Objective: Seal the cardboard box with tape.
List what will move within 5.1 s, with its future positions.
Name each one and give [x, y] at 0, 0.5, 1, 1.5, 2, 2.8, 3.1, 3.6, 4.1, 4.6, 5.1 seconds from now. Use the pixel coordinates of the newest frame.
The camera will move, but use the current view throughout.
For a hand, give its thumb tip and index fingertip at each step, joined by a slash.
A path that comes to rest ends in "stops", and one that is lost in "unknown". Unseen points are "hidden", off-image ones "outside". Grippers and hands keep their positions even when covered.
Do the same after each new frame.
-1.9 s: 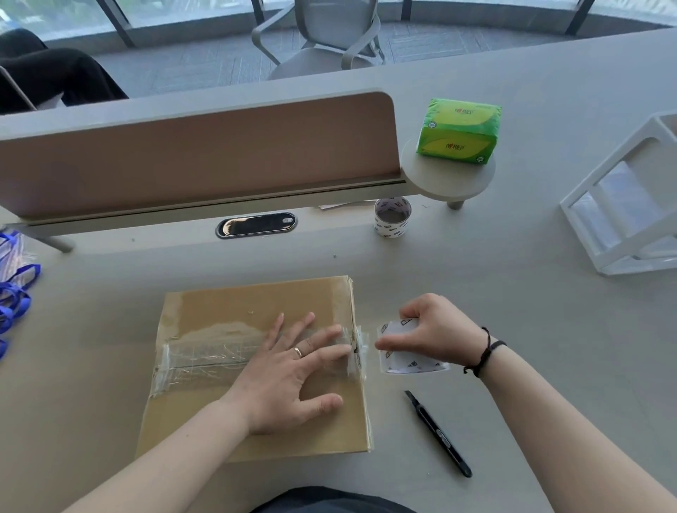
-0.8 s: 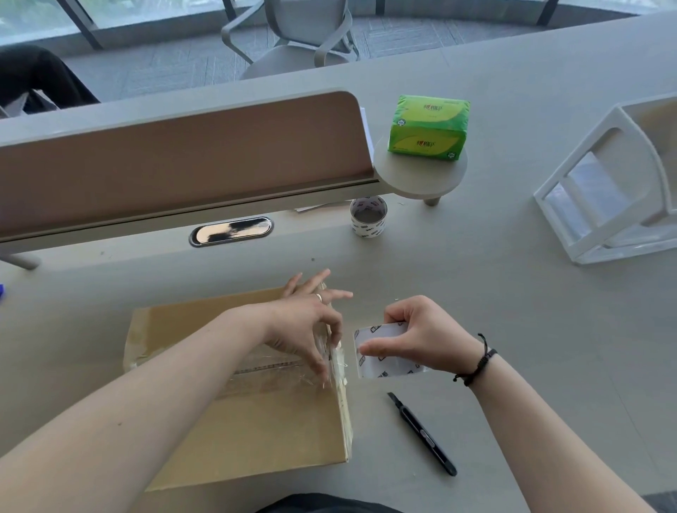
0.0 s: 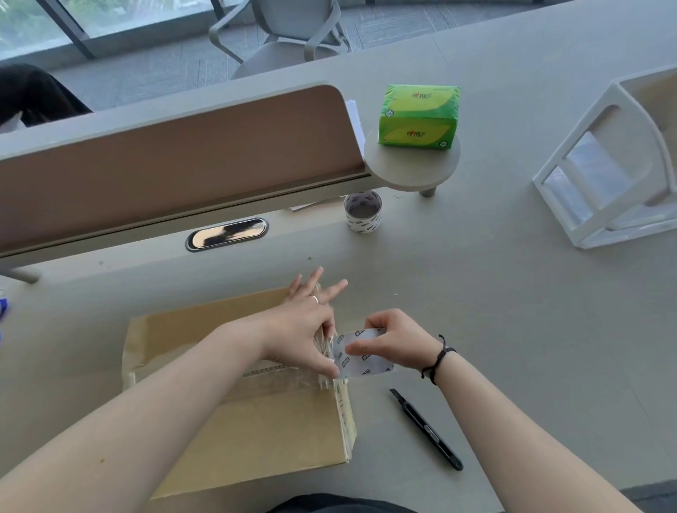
left hand: [341, 371]/[322, 342] [343, 349]/[329, 339] [339, 344]/[337, 352] [338, 343]/[333, 352] [337, 354]/[338, 348] [316, 379]/[321, 385] [316, 383]/[320, 389] [315, 380]/[327, 377] [308, 383]/[319, 357] [328, 365]/[336, 347] [385, 325]/[354, 327]
right hand: [345, 350]/[368, 345] [343, 350]/[368, 343] [342, 351]/[371, 342] [345, 351]/[372, 342] [346, 348]/[366, 344] [354, 329]/[361, 328] [357, 332]/[363, 331] [362, 331]/[365, 337] [368, 332]/[367, 339] [417, 382]/[428, 371] [425, 436]/[434, 433]

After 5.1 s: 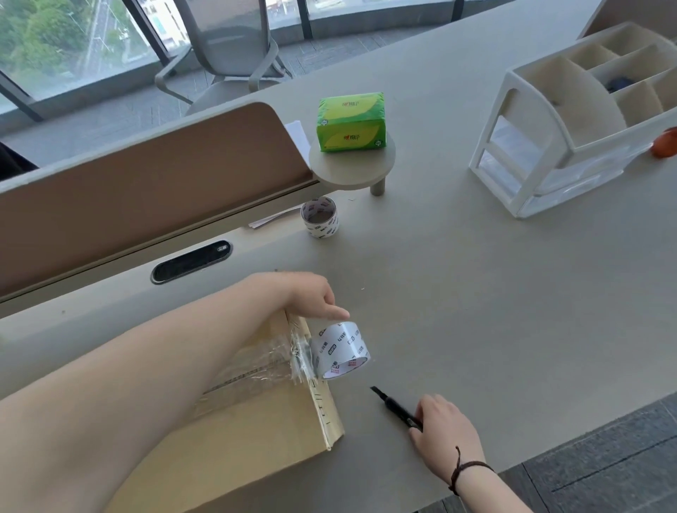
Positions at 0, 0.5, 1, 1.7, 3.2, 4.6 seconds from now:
roll of clear packing tape: [341, 350] [342, 349] [349, 339] [350, 337] [361, 317] [376, 327]
black utility knife: [404, 415] [400, 415] [387, 406] [330, 361] [352, 400] [399, 414]
left hand: [350, 314]/[322, 322] [348, 337]/[343, 338] [347, 329]/[344, 329] [347, 328]/[345, 327] [356, 307]/[353, 307] [325, 338]/[333, 310]
right hand: [409, 417]/[417, 412] [402, 447]/[409, 439] [378, 434]/[391, 428] [329, 378]/[327, 396] [356, 420]/[353, 403] [371, 356]/[372, 298]

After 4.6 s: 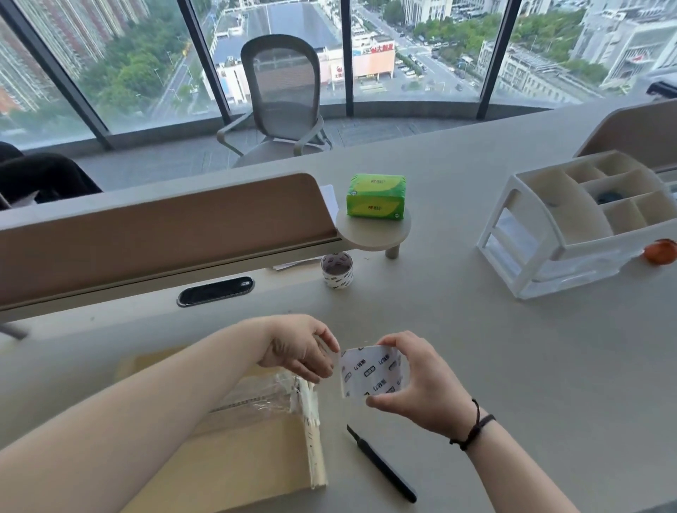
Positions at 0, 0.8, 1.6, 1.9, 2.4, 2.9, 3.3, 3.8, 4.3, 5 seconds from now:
roll of clear packing tape: [373, 371] [370, 376] [397, 334] [396, 287] [408, 273] [405, 275] [405, 274] [398, 273] [396, 271] [391, 275]
left hand: [327, 377]/[337, 353] [338, 358]/[335, 357] [363, 285]/[362, 289] [382, 234]/[380, 240] [390, 225]/[388, 232] [392, 231]/[390, 216] [380, 238]/[386, 247] [379, 239]/[405, 225] [363, 263]/[376, 242] [263, 348]/[267, 323]
right hand: [365, 399]/[374, 347] [360, 417]/[391, 379] [382, 347]/[412, 341] [380, 292]/[401, 293] [398, 277]/[413, 274] [395, 281]/[408, 276] [394, 281]/[409, 278] [388, 282]/[401, 277] [388, 281]/[418, 264] [316, 366]/[332, 330]

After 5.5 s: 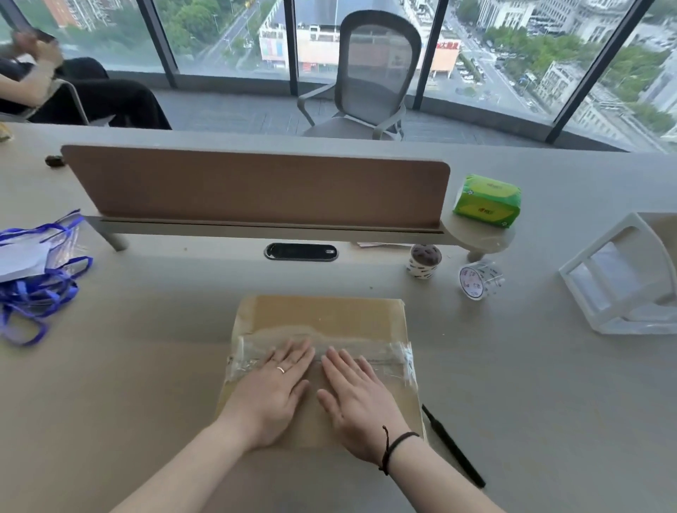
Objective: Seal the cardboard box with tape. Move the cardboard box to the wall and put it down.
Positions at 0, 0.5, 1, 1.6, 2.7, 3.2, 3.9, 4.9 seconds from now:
taped cardboard box: [319, 365] [319, 365] [319, 365] [319, 365] [320, 369] [322, 370] [322, 370] outside
left hand: [305, 382]/[313, 340] [289, 382]/[307, 343] [274, 382]/[259, 333] [272, 380]/[245, 335] [234, 364]/[244, 341] [242, 372]/[246, 370] [265, 404]/[252, 387] outside
right hand: [319, 385]/[325, 351] [328, 385]/[329, 347] [381, 382]/[391, 344] [379, 388]/[397, 346] [407, 386]/[406, 356] [395, 387]/[389, 385] [379, 411]/[386, 396] outside

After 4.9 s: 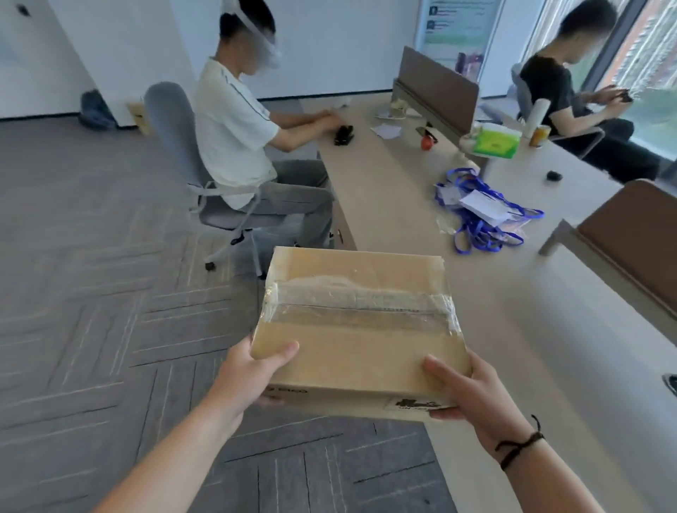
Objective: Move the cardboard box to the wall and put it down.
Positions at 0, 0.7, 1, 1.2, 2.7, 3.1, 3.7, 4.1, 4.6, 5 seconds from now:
taped cardboard box: [360, 323] [16, 310] [5, 265] [1, 218] [31, 90] [32, 82] [38, 62] [56, 48] [65, 44] [73, 37]
left hand: [298, 343]/[285, 338] outside outside outside [1, 95]/[3, 101] [8, 87]/[9, 92] [17, 65]/[18, 68] [37, 50]/[37, 54] [50, 47]/[50, 51] [59, 40]/[60, 44]
right hand: [429, 359]/[432, 348] [89, 308]/[98, 294] [72, 261]/[78, 254] [63, 216]/[69, 212] [61, 94]/[65, 94] [57, 85]/[63, 87] [58, 66]/[63, 67] [74, 52]/[78, 53] [80, 46]/[85, 48] [87, 39]/[91, 41]

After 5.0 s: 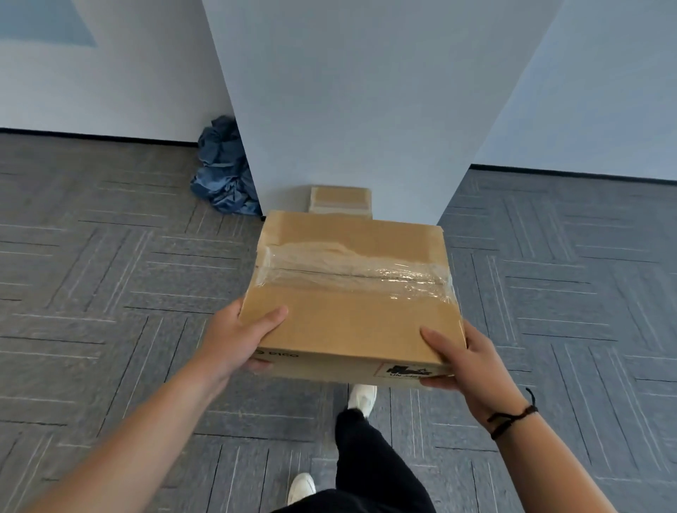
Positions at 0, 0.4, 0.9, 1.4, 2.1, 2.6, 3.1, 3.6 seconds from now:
taped cardboard box: [352, 290] [359, 168] [341, 105] [337, 95] [343, 160] [343, 178] [343, 181] [344, 175]
left hand: [288, 308]/[277, 303] [313, 178]/[304, 183] [306, 112]/[300, 119] [309, 97]/[303, 104] [319, 170]/[316, 167] [321, 186]/[317, 184] [321, 189]/[314, 189] [318, 183]/[314, 179]
right hand: [425, 330]/[425, 315] [409, 193]/[409, 191] [381, 122]/[383, 124] [369, 113]/[371, 114] [369, 178]/[370, 174] [368, 195]/[370, 190] [368, 198]/[370, 193] [372, 194]/[382, 190]

